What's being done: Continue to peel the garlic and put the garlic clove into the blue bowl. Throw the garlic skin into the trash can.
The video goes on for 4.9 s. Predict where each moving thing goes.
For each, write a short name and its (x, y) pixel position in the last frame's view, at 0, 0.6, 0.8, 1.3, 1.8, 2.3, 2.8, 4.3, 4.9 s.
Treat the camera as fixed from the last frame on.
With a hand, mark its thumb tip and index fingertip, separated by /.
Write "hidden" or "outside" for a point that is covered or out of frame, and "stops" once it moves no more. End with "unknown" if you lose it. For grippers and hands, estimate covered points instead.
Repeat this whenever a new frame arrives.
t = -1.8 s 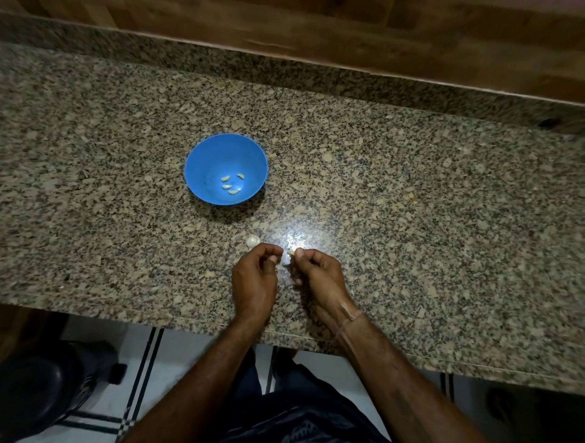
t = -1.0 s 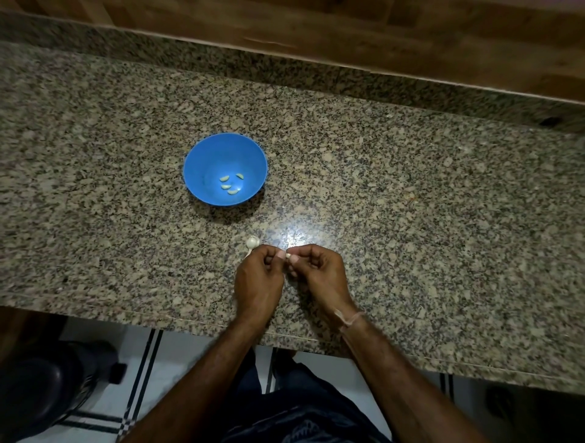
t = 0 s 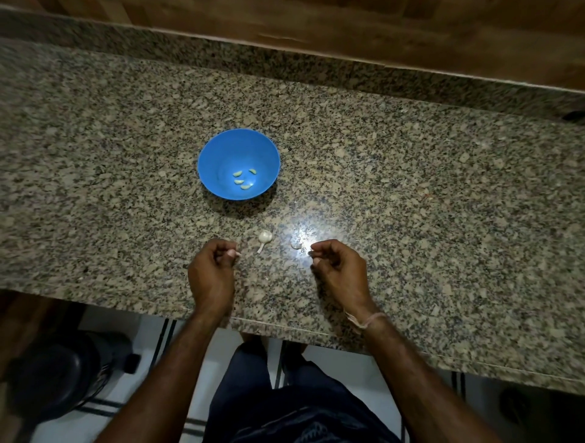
garlic clove: (235, 253) (255, 183) stops
papery garlic skin pieces: (311, 253) (318, 254) (318, 254) (303, 260) (287, 267) (97, 343) outside hidden hidden
left hand: (231, 252)/(235, 248) (293, 254)/(298, 245) (289, 254)/(296, 255) (277, 260)/(283, 263) (263, 262)/(270, 263) (80, 361)/(74, 362) outside outside/(13, 386) outside
right hand: (320, 263)/(314, 250) (328, 268)/(335, 247) (323, 263)/(326, 241) (308, 268)/(307, 249) (293, 265)/(291, 268) (105, 342)/(109, 345) outside (5, 391)/(21, 389) outside

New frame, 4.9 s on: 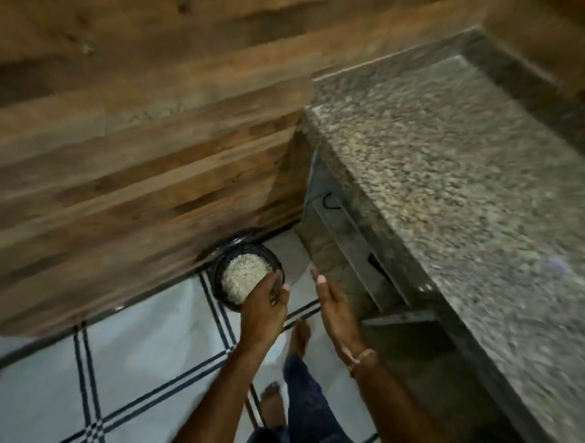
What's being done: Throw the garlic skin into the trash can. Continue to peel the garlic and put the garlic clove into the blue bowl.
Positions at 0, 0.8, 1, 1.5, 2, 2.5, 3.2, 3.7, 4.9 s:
left hand: (286, 286)/(280, 272) outside outside outside outside outside outside outside outside
right hand: (318, 280)/(311, 272) outside outside outside outside outside outside outside outside

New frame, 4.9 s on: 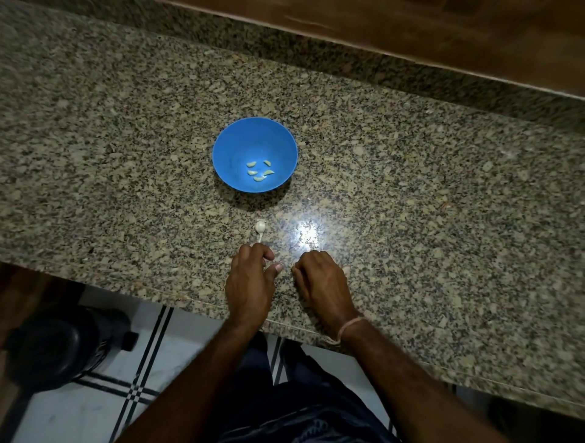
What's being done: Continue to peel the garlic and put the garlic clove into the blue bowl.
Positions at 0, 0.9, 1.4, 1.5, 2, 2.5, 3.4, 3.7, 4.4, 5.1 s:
left hand: (278, 264)/(271, 258) (288, 253)/(288, 259) (288, 248)/(290, 266) (290, 249)/(289, 267) (292, 253)/(293, 265) (287, 259)/(289, 273) (279, 257)/(277, 259) (277, 258)/(272, 266) (276, 250)/(270, 259) (280, 249)/(277, 256)
right hand: (297, 263)/(304, 272) (294, 256)/(293, 275) (297, 255)/(299, 271) (294, 258)/(297, 272) (300, 251)/(304, 266) (292, 256)/(296, 270) (284, 250)/(282, 271) (288, 253)/(289, 279) (287, 246)/(288, 267) (292, 244)/(292, 265)

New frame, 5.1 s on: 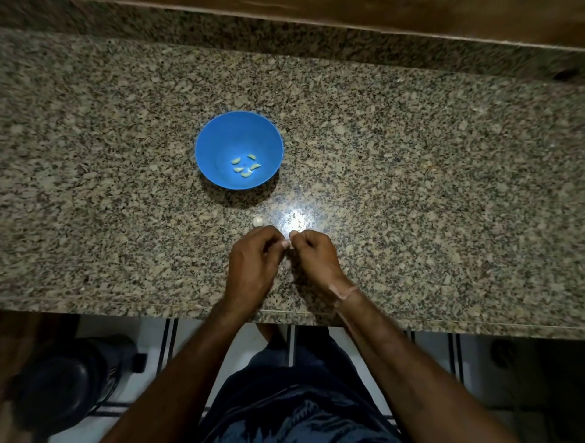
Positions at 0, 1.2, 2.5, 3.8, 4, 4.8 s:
garlic clove: (288, 242) (285, 244) (287, 237) (289, 236) (290, 236) (273, 240)
left hand: (283, 240)/(282, 248) (280, 244)/(283, 248) (281, 238)/(281, 246) (282, 232)/(286, 234) (285, 231)/(290, 236) (268, 239)/(269, 238)
right hand: (293, 233)/(298, 254) (291, 243)/(286, 241) (290, 234)/(286, 241) (305, 239)/(298, 226) (298, 235)/(295, 233) (290, 236)/(286, 237)

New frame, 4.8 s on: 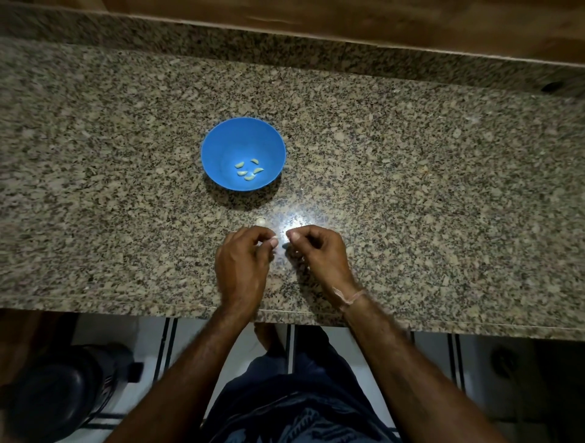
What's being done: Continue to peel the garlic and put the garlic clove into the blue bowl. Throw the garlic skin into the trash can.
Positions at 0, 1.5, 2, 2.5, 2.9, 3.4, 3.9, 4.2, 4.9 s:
garlic clove: (276, 239) (233, 250) (233, 250) (233, 250) hidden hidden hidden hidden hidden
papery garlic skin pieces: (288, 235) (297, 242) (297, 242) (250, 274) (204, 306) outside outside hidden hidden
left hand: (271, 238)/(272, 237) (269, 251)/(279, 250) (263, 257)/(271, 255) (260, 263)/(270, 264) (190, 301)/(199, 300) outside outside outside (46, 412)/(48, 417)
right hand: (292, 236)/(289, 237) (308, 249)/(296, 230) (294, 250)/(284, 237) (302, 262)/(294, 265) (214, 288)/(210, 293) outside outside outside (64, 394)/(53, 400)

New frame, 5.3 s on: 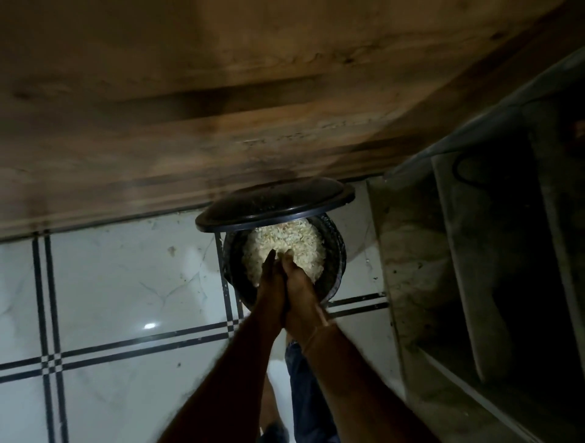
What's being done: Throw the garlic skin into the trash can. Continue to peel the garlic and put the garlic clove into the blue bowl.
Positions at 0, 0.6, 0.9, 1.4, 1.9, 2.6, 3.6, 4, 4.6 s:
left hand: (287, 247)/(288, 258) outside unknown
right hand: (279, 260)/(273, 262) outside unknown

